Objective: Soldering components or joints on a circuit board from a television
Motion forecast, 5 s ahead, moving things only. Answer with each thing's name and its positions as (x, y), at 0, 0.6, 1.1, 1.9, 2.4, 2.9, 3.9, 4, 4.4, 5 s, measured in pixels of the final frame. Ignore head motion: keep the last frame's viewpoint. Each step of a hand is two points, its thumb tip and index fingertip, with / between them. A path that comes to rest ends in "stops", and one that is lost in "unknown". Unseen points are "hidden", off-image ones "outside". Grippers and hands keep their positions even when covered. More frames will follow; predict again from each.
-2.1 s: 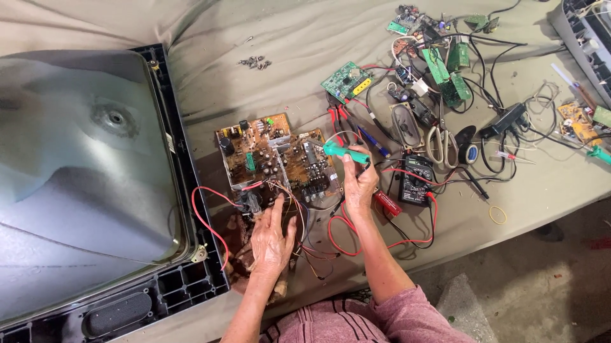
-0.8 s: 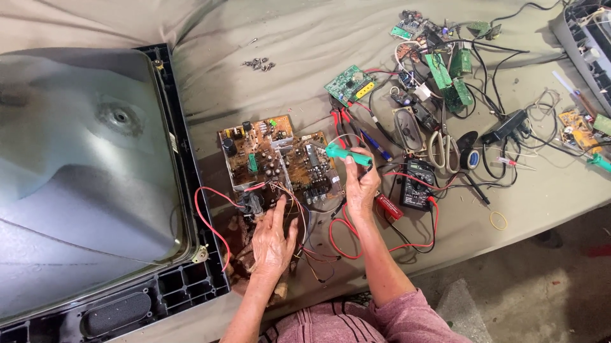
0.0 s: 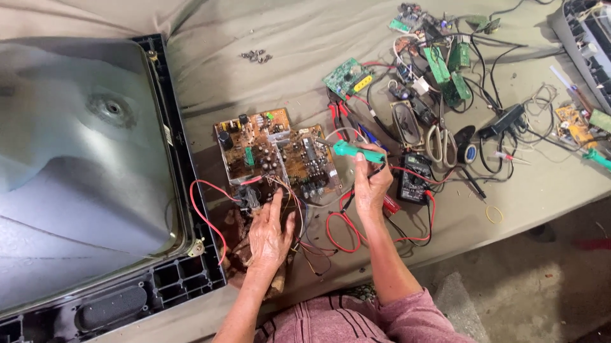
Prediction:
green soldering iron: (352, 152) (360, 163) (356, 163) (353, 164) (353, 162) (352, 163) (356, 163) (356, 163) (355, 162) (362, 160)
right hand: (361, 155)/(363, 149) (367, 167)/(369, 161) (364, 166)/(366, 161) (359, 168)/(361, 162) (359, 166)/(361, 160) (357, 168)/(359, 162) (361, 166)/(366, 160) (361, 166)/(366, 160) (359, 165)/(363, 160) (368, 164)/(372, 159)

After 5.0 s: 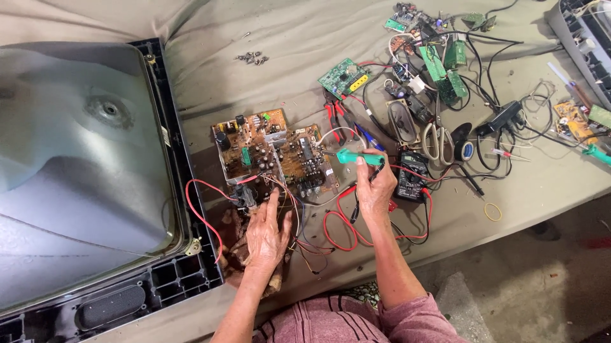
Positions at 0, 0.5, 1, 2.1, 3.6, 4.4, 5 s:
green soldering iron: (355, 157) (357, 159) (362, 158) (337, 141) (332, 141) stops
right hand: (361, 160)/(365, 155) (364, 160)/(367, 156) (372, 160)/(374, 156) (356, 121)/(348, 126) (347, 125)/(340, 131) stops

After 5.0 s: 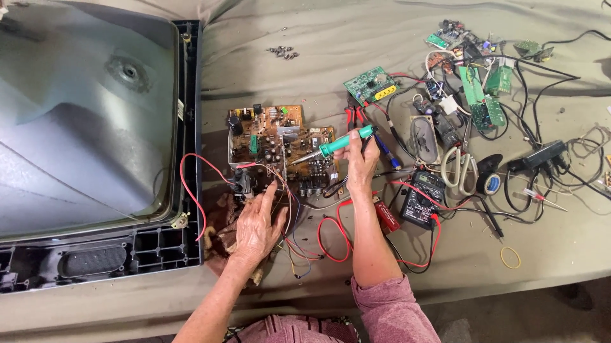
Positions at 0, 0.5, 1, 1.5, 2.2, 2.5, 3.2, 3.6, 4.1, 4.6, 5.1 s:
green soldering iron: (336, 145) (337, 144) (337, 144) (334, 145) (324, 151) (340, 148) (332, 149) stops
right hand: (356, 132)/(349, 135) (358, 132)/(350, 135) (358, 133)/(350, 135) (353, 136)/(347, 136) (335, 146)/(331, 145) (361, 139)/(352, 138) (351, 138)/(344, 139) (355, 137)/(347, 139) (356, 138)/(348, 139) (353, 138)/(345, 140) (351, 137)/(343, 140)

